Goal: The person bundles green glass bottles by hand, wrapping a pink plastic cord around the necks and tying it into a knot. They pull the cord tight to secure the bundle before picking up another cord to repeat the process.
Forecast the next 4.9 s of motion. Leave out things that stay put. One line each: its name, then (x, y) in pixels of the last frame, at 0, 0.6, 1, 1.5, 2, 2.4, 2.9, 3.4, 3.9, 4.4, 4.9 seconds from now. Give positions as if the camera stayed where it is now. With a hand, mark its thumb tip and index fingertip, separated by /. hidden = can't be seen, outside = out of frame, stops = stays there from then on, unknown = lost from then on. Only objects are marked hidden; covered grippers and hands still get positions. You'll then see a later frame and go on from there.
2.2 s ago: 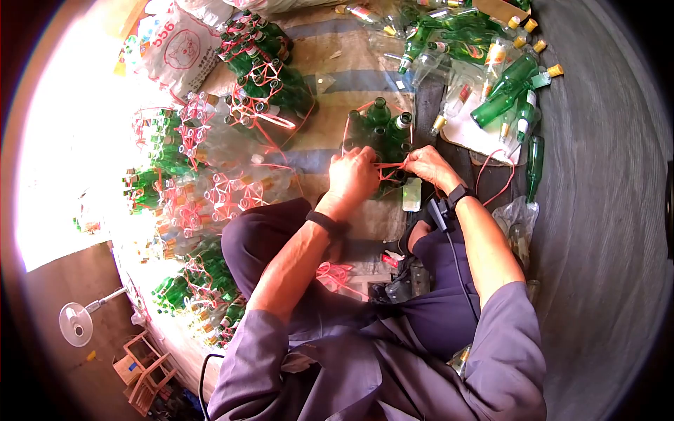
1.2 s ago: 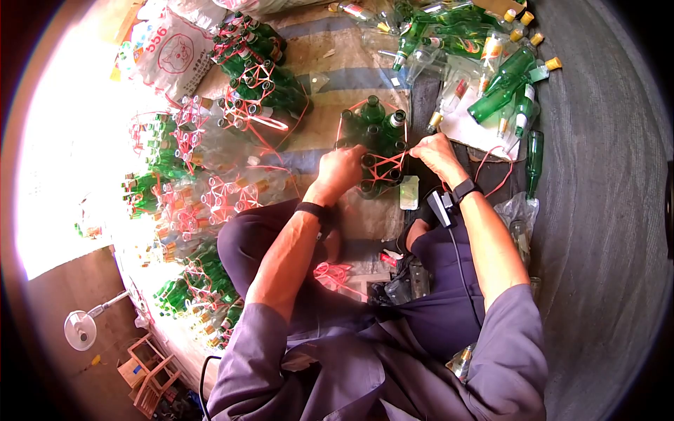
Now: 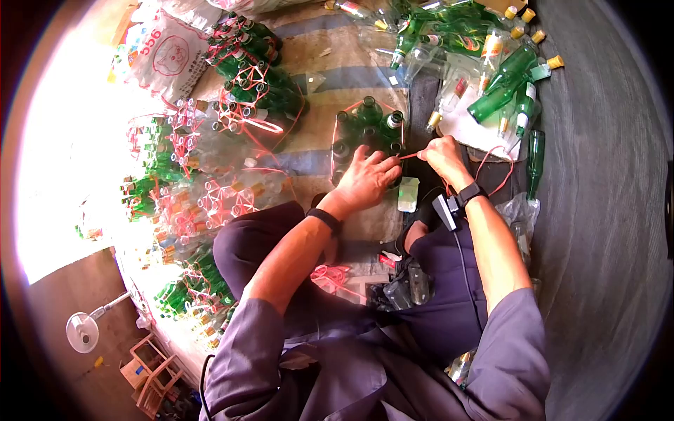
pink plastic cord: (410, 157) (406, 150) (387, 147) (398, 138) (397, 134) (402, 134) (400, 136) (398, 134) (389, 137) (392, 134) (406, 126)
left hand: (386, 177)/(396, 168) (386, 180)/(395, 171) (387, 180)/(394, 171) (388, 181)/(394, 170) (377, 161)/(379, 146) (388, 153)/(391, 143) (383, 142)/(389, 136) (379, 131)/(382, 119) (357, 129)/(357, 125) (356, 124)/(354, 122) (378, 144)/(397, 127)
right hand: (420, 155)/(426, 155) (421, 140)/(425, 144) (383, 129)/(391, 127) (408, 125)/(412, 130) (396, 130)/(409, 134) (404, 129)/(412, 131) (397, 128)/(409, 131) (396, 128)/(407, 135) (395, 129)/(406, 133) (405, 122)/(414, 131) (408, 114)/(415, 118)

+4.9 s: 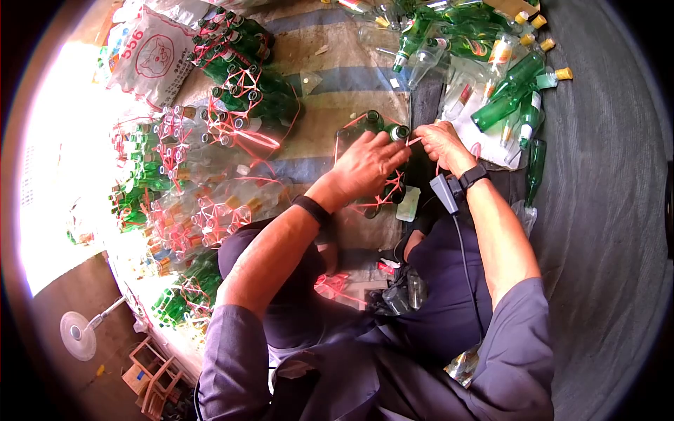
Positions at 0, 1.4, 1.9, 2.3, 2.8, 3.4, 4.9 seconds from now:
pink plastic cord: (413, 142) (403, 142) (391, 131) (393, 124) (394, 124) (394, 127) (387, 134)
left hand: (385, 167)/(406, 149) (393, 175)/(402, 157) (392, 182)/(402, 155) (391, 175)/(401, 154) (394, 154)/(394, 146) (394, 148)/(392, 144) (364, 151)/(364, 150)
right hand: (415, 130)/(423, 134) (415, 130)/(414, 130) (389, 114)/(393, 115) (394, 111)/(394, 110) (395, 124)/(408, 120) (389, 125)/(400, 125) (393, 111)/(398, 116)

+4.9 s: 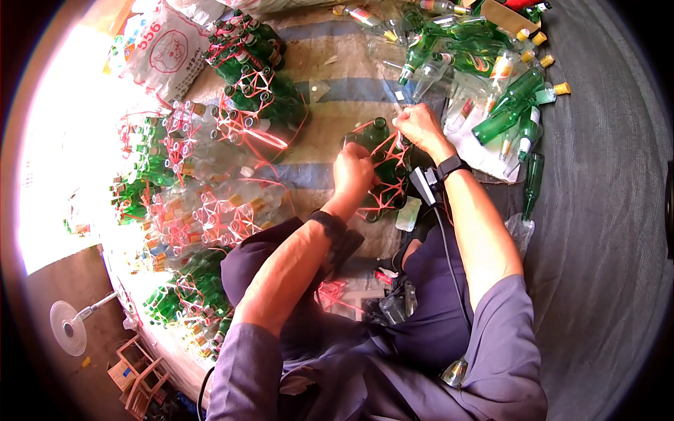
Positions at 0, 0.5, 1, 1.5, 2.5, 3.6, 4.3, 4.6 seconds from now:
bundle of green glass bottles: (379, 171) (379, 170) (378, 167) (373, 173) (369, 180) (353, 187) (356, 185) (349, 187)
pink plastic cord: (392, 140) (395, 132) (397, 128) (390, 132) (392, 141) (389, 150) (395, 155) (387, 181)
left hand: (369, 156)/(369, 154) (379, 164)/(372, 144) (377, 160)/(403, 130) (380, 155)/(395, 130) (376, 160)/(393, 137) (360, 203)/(341, 190) (337, 183)/(332, 173) (330, 151)/(326, 139)
right hand: (398, 119)/(403, 124) (404, 108)/(401, 111) (394, 107)/(393, 113) (386, 116)/(387, 121) (392, 130)/(397, 134) (391, 133)/(402, 138) (403, 143)/(415, 149) (395, 184)/(402, 187)

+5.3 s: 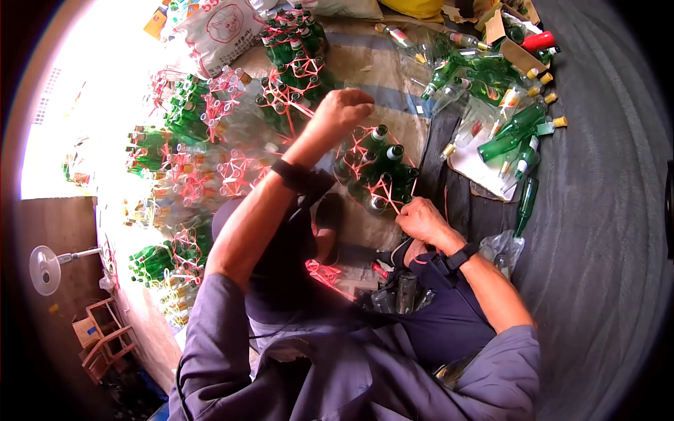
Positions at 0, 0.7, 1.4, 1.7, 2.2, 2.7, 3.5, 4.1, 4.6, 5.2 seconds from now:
bundle of green glass bottles: (376, 168) (377, 189) (383, 170) (386, 166) (389, 170) (384, 169) stops
pink plastic cord: (395, 205) (388, 208) (385, 200) (369, 199) (369, 211) (371, 207) (363, 218) (380, 281) (357, 270) (376, 223)
left hand: (370, 106)/(369, 101) (348, 259)/(354, 247) (367, 160)/(360, 155) (375, 139)/(371, 132) (372, 150)/(372, 151) (369, 217)/(369, 215) (359, 228)/(363, 225) (365, 279)/(371, 275) (310, 325)/(314, 316) (371, 211)/(388, 185)
right hand: (404, 216)/(407, 219) (391, 224)/(396, 229) (372, 226)/(377, 228) (354, 223)/(358, 224) (361, 231)/(365, 236) (365, 243)/(367, 241) (362, 272)/(365, 270) (379, 217)/(374, 216) (368, 206)/(367, 211) (372, 215)/(372, 221)

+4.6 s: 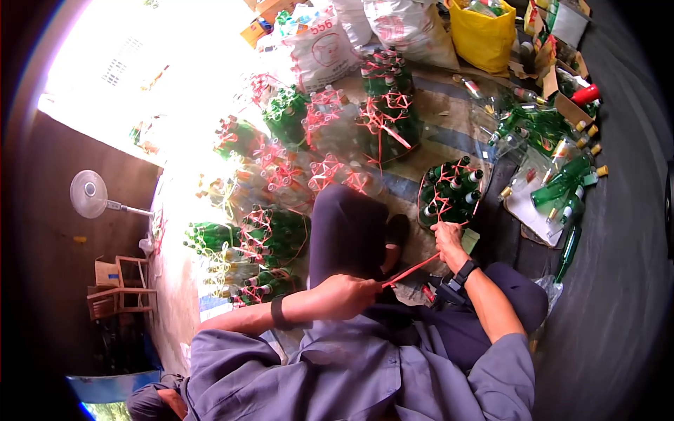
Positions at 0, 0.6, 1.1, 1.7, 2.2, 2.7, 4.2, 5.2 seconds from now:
pink plastic cord: (419, 266) (438, 240) (440, 236) (438, 236) (451, 228) (460, 225) (463, 231) (462, 222)
left hand: (373, 294)/(379, 288) (440, 217)/(456, 198) (442, 210)/(458, 194) (444, 208)/(458, 193) (443, 208)/(457, 193) (444, 208)/(457, 193) (459, 220)/(476, 209) (454, 190)/(454, 191)
right hand: (435, 221)/(433, 226) (436, 232)/(435, 237) (437, 234)/(434, 237) (435, 236)/(434, 242) (454, 229)/(454, 235) (467, 227)/(467, 232) (458, 222)/(457, 228) (469, 222)/(463, 229)

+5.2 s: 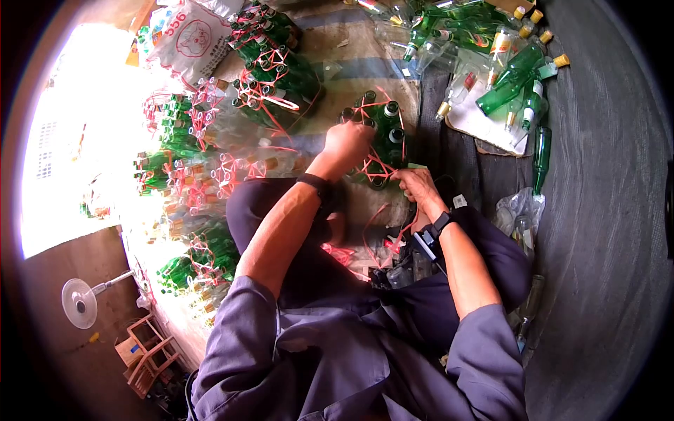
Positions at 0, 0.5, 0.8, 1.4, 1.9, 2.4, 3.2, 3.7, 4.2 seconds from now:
bundle of green glass bottles: (374, 139) (375, 139) (373, 141) (370, 138) (366, 137) (364, 136) (363, 133) stops
pink plastic cord: (389, 174) (392, 175) (399, 173) (399, 172) (399, 174) (400, 172) (405, 148) (407, 148) (400, 145)
left hand: (364, 140)/(366, 141) (361, 148)/(363, 144) (359, 157)/(367, 142) (391, 177)/(385, 142) (384, 167)/(389, 147) (383, 165)/(387, 145) (384, 165)/(387, 140) (391, 165)/(394, 137) (382, 158)/(386, 142)
right hand: (397, 171)/(395, 180) (399, 173)/(400, 180) (409, 170)/(415, 176) (409, 171)/(415, 176) (409, 174)/(416, 179) (413, 169)/(419, 174) (407, 143)/(415, 146) (407, 149)/(412, 152) (402, 148)/(409, 151)

